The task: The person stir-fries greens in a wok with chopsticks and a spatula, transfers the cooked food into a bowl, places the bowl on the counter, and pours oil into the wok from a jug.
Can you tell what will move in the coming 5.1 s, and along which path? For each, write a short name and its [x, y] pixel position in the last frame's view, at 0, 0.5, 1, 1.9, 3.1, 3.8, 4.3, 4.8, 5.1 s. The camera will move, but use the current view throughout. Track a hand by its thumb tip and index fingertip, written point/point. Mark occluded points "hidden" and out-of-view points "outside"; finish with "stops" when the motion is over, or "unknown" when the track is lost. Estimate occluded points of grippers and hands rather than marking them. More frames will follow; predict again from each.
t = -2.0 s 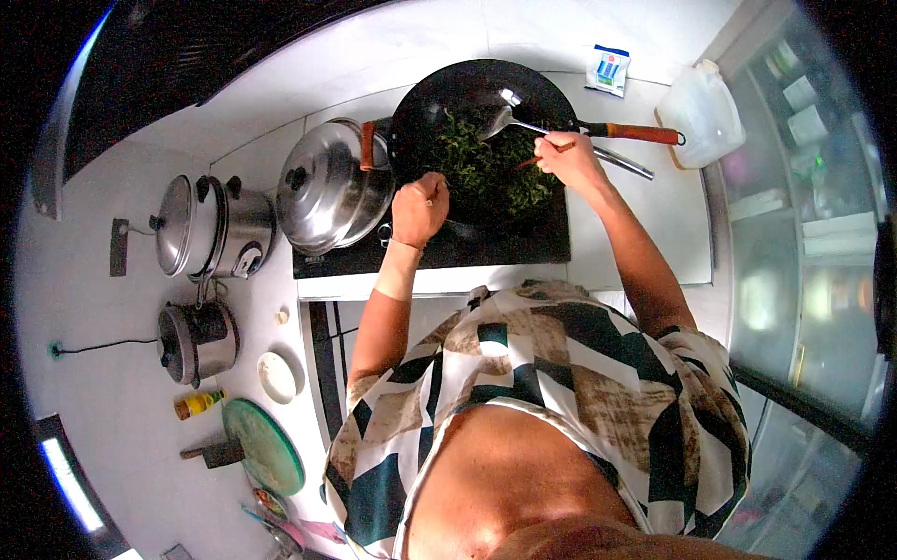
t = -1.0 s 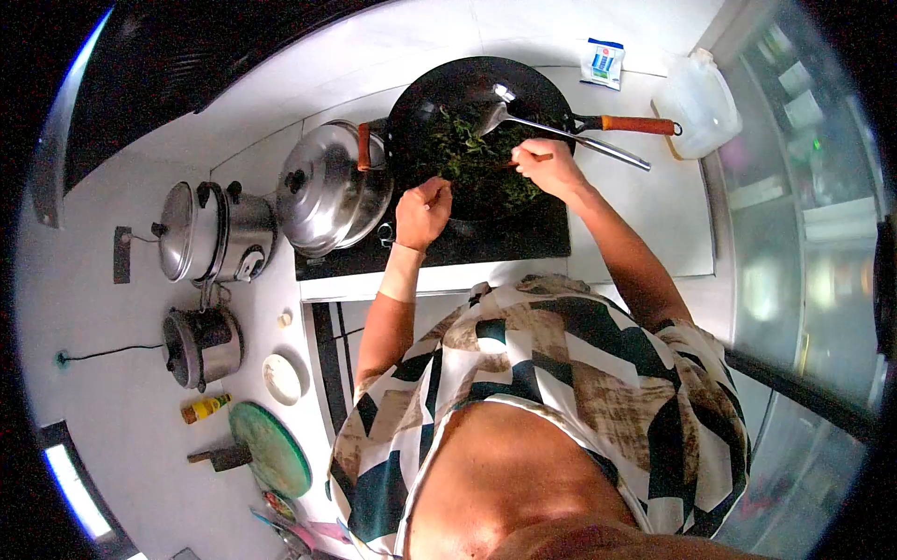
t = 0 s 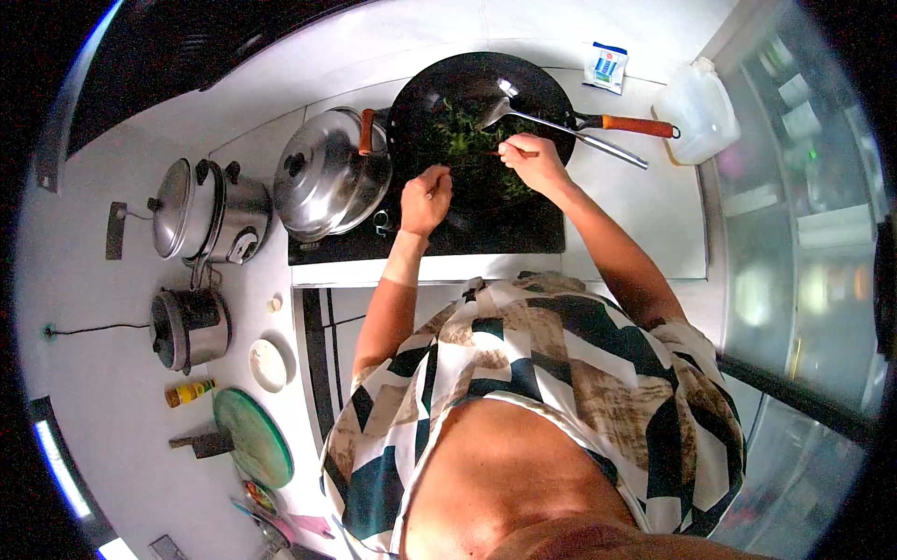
brown wooden chopstick: [513, 153] [517, 146] [540, 148] [531, 160] [545, 142] [552, 150] [564, 153] [555, 144] [545, 155]
brown wooden chopstick: hidden hidden hidden [453, 189] [432, 188] [437, 190] [439, 192] [428, 182] [434, 199]
leafy greens: [472, 148] [480, 150] [485, 146] stops
left hand: [448, 176]/[448, 169] [452, 177]/[456, 172] [457, 174]/[457, 169] [460, 186]/[465, 182] [446, 187]/[449, 182] [445, 186]/[445, 178] [448, 186]/[454, 179] [436, 178]/[434, 172] [447, 192]/[448, 189]
right hand: [502, 149]/[503, 151] [527, 134]/[523, 143] [537, 138]/[542, 145] [530, 145]/[526, 155] [545, 132]/[546, 142] [554, 142]/[561, 149] [567, 142]/[565, 150] [558, 135]/[560, 142] [540, 138]/[543, 152]

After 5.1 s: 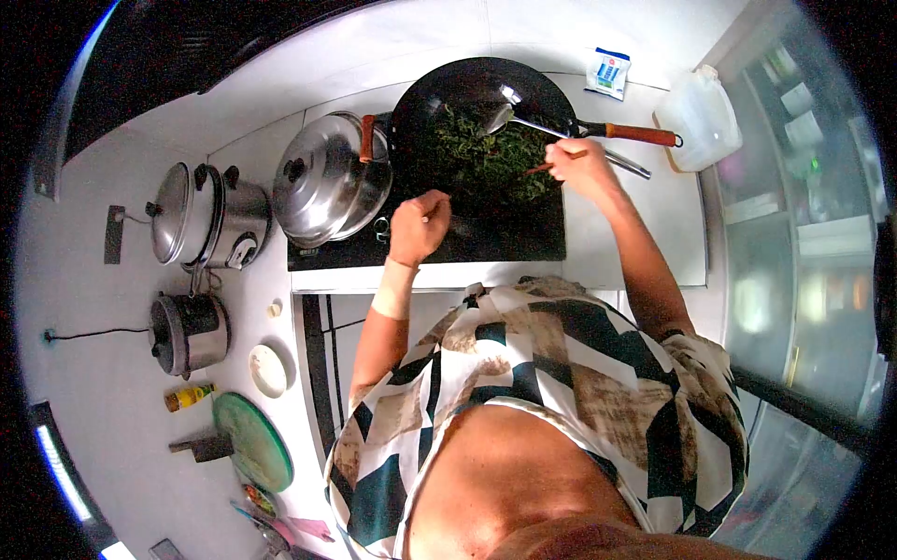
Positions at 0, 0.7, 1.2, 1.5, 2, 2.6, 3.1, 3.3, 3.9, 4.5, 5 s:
brown wooden chopstick: [548, 165] [512, 153] [500, 132] [487, 134] [546, 159] [572, 163] [584, 156] [563, 170] [549, 173] [547, 163] [544, 155]
brown wooden chopstick: [436, 209] [441, 177] [438, 147] [407, 164] [416, 204] [402, 197] [428, 181] [453, 194] [456, 198] [444, 196] [445, 183]
leafy greens: [491, 157] [477, 156] [479, 162] [478, 163] [484, 162] [501, 164] [507, 164] [508, 165] [506, 160] [494, 158] [489, 155]
left hand: [449, 202]/[450, 199] [450, 172]/[451, 169] [447, 145]/[446, 141] [418, 158]/[420, 157] [419, 196]/[427, 189] [410, 196]/[411, 191] [427, 180]/[433, 174] [461, 188]/[469, 186] [463, 192]/[467, 187] [447, 188]/[457, 182] [450, 176]/[458, 171]
right hand: [543, 148]/[545, 161] [510, 145]/[510, 152] [486, 127]/[494, 127] [473, 127]/[482, 135] [547, 150]/[543, 155] [575, 156]/[572, 158] [589, 151]/[584, 151] [558, 162]/[555, 162] [551, 161]/[548, 167] [555, 150]/[548, 157] [548, 139]/[542, 146]

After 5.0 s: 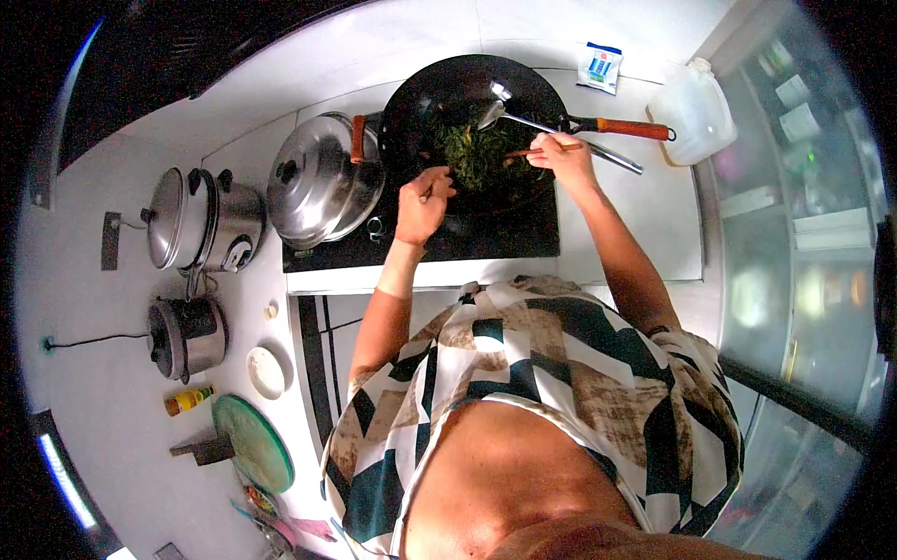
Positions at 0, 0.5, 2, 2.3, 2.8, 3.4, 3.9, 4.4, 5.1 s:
metal spatula: [540, 126] [540, 126] [540, 126] [540, 126] [540, 126] [540, 126] [540, 126] [540, 126] [551, 144]
brown wooden chopstick: [535, 151] [553, 159] [578, 145] [542, 157] [540, 156] [556, 154] [495, 169] [436, 183] [405, 209]
brown wooden chopstick: [436, 182] [458, 191] [415, 184] [439, 199] [444, 203] [441, 196] [449, 190] [424, 184] [402, 209]
leafy greens: [479, 153] [480, 148] [480, 146] [472, 147] [474, 151] [482, 152] [476, 152] [476, 152] [461, 156]
left hand: [441, 175]/[448, 169] [461, 187]/[470, 186] [406, 189]/[413, 183] [441, 192]/[449, 186] [451, 198]/[458, 193] [434, 200]/[447, 187] [459, 216]/[455, 197] [437, 225]/[434, 203] [391, 241]/[401, 235]
right hand: [540, 136]/[533, 143] [554, 143]/[550, 151] [588, 132]/[580, 138] [552, 143]/[545, 150] [550, 141]/[544, 148] [566, 141]/[558, 145] [517, 186]/[517, 181] [539, 177]/[537, 149] [623, 186]/[621, 163]

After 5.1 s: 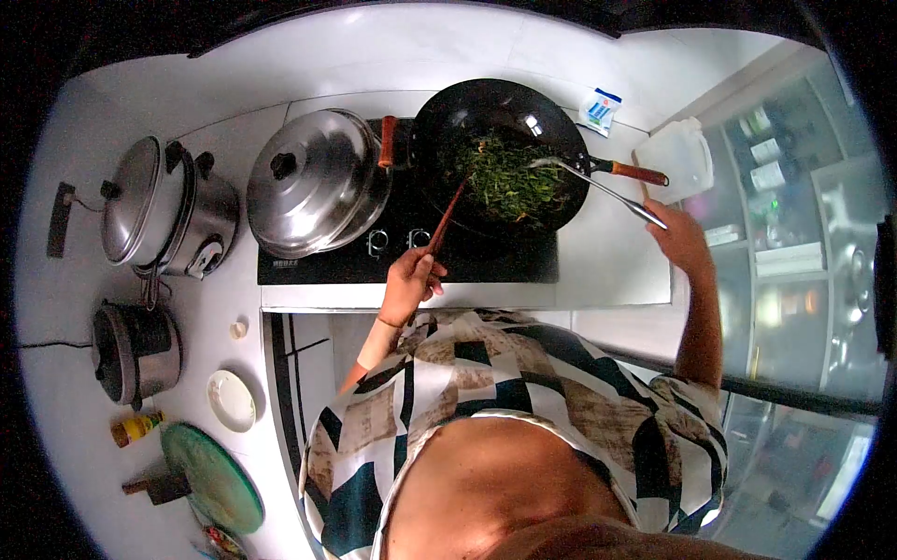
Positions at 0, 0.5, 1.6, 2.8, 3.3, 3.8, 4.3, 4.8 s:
metal spatula: [591, 182] [576, 149] [592, 195] [596, 174] stops
brown wooden chopstick: [446, 224] [445, 234] [499, 180] [573, 129] [550, 136] [528, 131] [543, 134] [524, 141]
brown wooden chopstick: [442, 224] [441, 234] [496, 178] [474, 139] [491, 162] [491, 170] hidden hidden
leafy greens: [507, 179] [505, 157] [524, 170] [518, 163] [507, 157] [497, 159] stops
left hand: [428, 257]/[436, 251] [429, 293]/[436, 285] [489, 196]/[487, 184] [488, 160]/[480, 149] [496, 166]/[492, 160] [492, 177]/[490, 170] stops
right hand: [651, 225]/[651, 206] [616, 207]/[617, 190] [618, 237]/[618, 216] [556, 124]/[550, 124] [542, 133]/[540, 129] [524, 133]/[521, 131] [536, 133]/[533, 130] [521, 141]/[518, 139]

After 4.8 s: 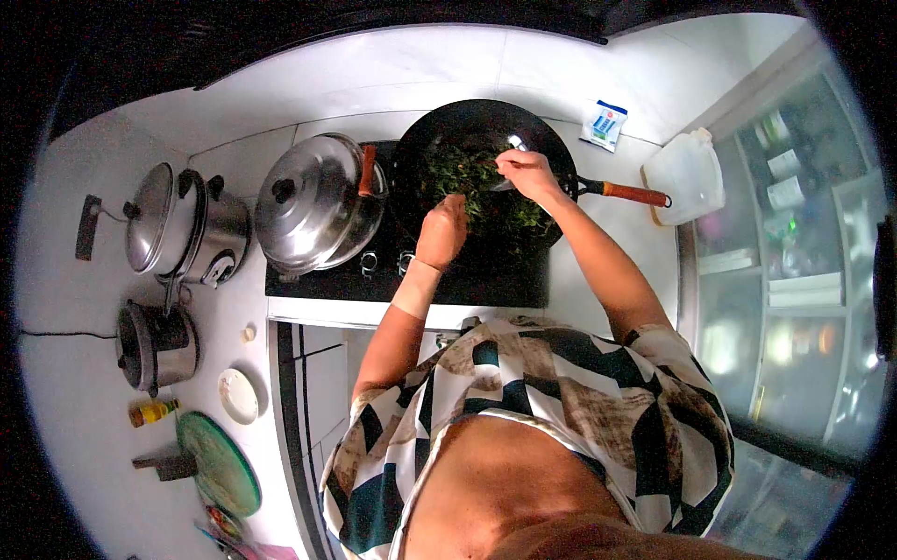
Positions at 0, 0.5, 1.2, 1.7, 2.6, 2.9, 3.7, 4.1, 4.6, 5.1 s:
brown wooden chopstick: [505, 164] [532, 154] [503, 167] [510, 164] [520, 158] [507, 160] [555, 165] [541, 173] [514, 169] [478, 177]
brown wooden chopstick: hidden hidden hidden hidden [436, 198] [436, 203] [437, 216] [438, 226] [438, 225] [429, 223]
left hand: [461, 209]/[461, 199] [457, 211]/[456, 203] [462, 214]/[463, 206] [451, 221]/[451, 214] [438, 218]/[439, 210] [452, 214]/[452, 206] [434, 234]/[436, 226] [437, 242]/[439, 235] [438, 237]/[439, 229] [432, 246]/[433, 232]
right hand: [500, 164]/[498, 162] [526, 155]/[524, 154] [496, 162]/[496, 163] [508, 163]/[507, 165] [513, 158]/[510, 158] [501, 161]/[499, 160] [549, 156]/[543, 159] [532, 167]/[527, 170] [507, 162]/[504, 164] [472, 176]/[469, 175]

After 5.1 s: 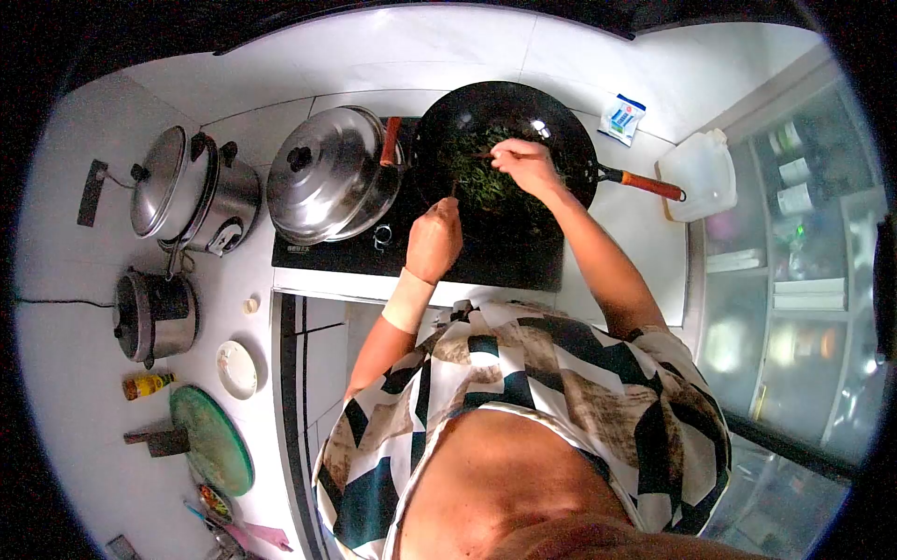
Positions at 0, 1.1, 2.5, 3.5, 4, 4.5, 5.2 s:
brown wooden chopstick: [502, 154] [533, 178] [564, 183] [605, 195] [548, 226] [287, 320] [234, 372]
brown wooden chopstick: [453, 193] [443, 199] [483, 216] [479, 266] [464, 273] [306, 319] [236, 375]
leafy greens: [491, 175] [500, 170] [500, 176] [509, 179] [501, 181] stops
left hand: [455, 217]/[457, 202] [436, 212]/[441, 204] [480, 234]/[480, 225] [472, 294]/[470, 281] [465, 328]/[469, 308] [359, 356]/[351, 345] [269, 389]/[264, 384]
right hand: [497, 153]/[493, 152] [526, 167]/[521, 167] [565, 174]/[555, 174] [604, 188]/[596, 187] [568, 258]/[563, 244] [340, 364]/[313, 338] [277, 391]/[247, 391]

